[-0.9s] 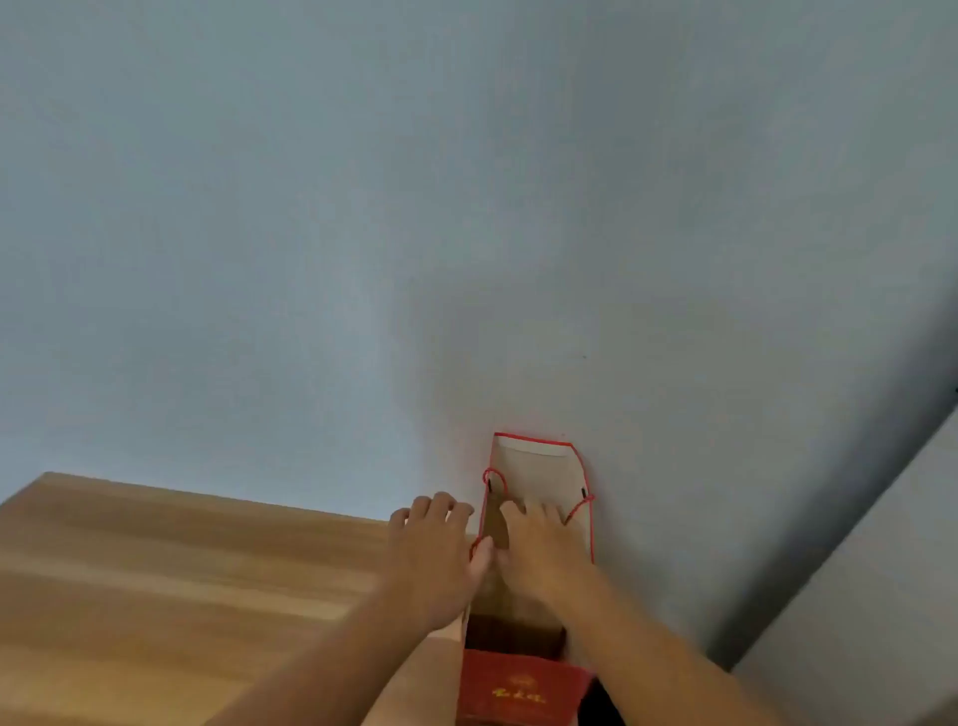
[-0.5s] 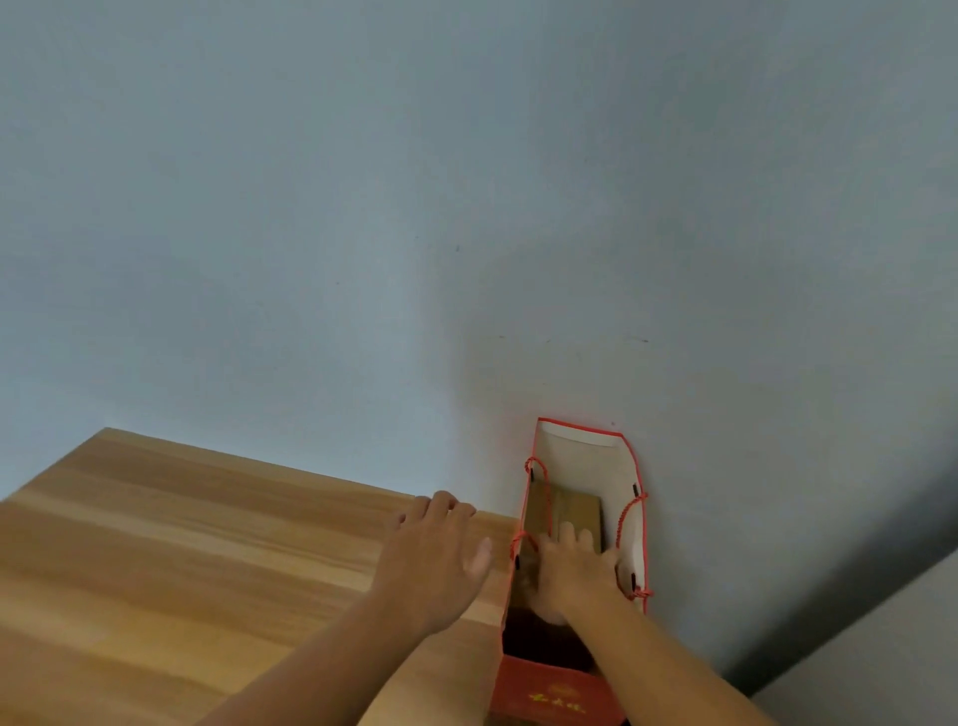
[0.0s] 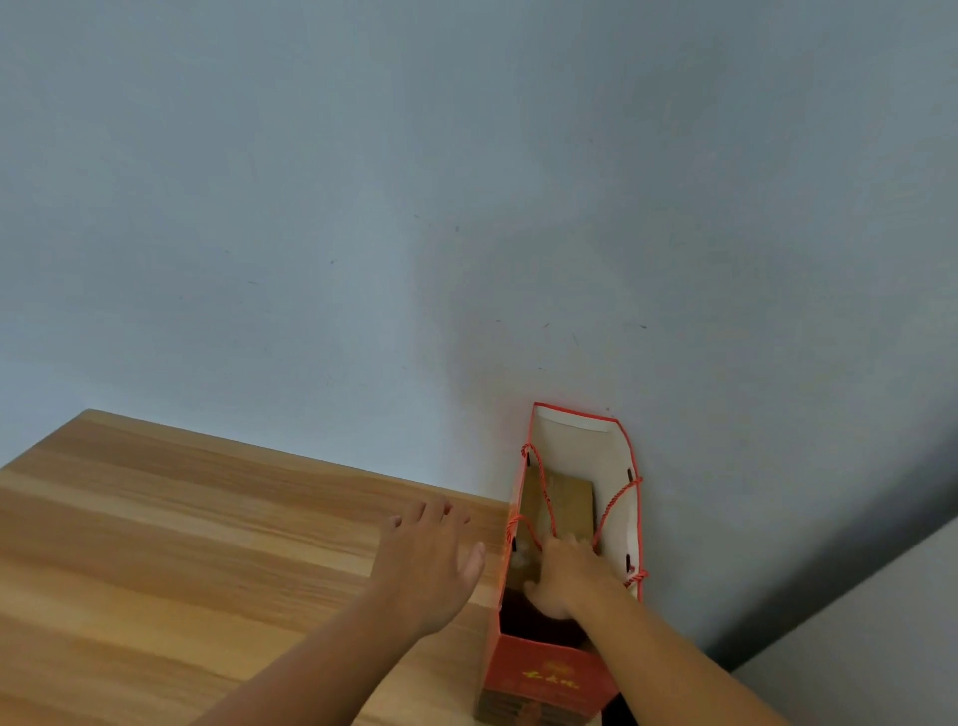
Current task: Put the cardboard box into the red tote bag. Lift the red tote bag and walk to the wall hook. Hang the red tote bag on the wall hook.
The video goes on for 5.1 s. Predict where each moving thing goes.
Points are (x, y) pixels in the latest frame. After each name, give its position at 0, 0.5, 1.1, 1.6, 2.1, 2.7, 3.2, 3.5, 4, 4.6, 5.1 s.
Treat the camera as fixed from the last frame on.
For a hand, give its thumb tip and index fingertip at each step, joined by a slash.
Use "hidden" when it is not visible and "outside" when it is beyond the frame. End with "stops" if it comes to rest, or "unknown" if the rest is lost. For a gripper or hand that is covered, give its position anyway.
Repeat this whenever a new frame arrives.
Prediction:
red tote bag: (566, 584) (541, 573) (333, 631) outside outside outside outside outside outside outside outside
brown cardboard box: (557, 524) (548, 535) (320, 572) outside outside outside outside outside outside hidden hidden
left hand: (483, 539)/(468, 513) (553, 461)/(526, 428) (319, 452)/(329, 448) outside outside outside outside outside outside outside outside
right hand: (529, 585)/(546, 547) (551, 405)/(546, 395) (374, 461)/(383, 461) outside outside outside outside outside outside outside outside

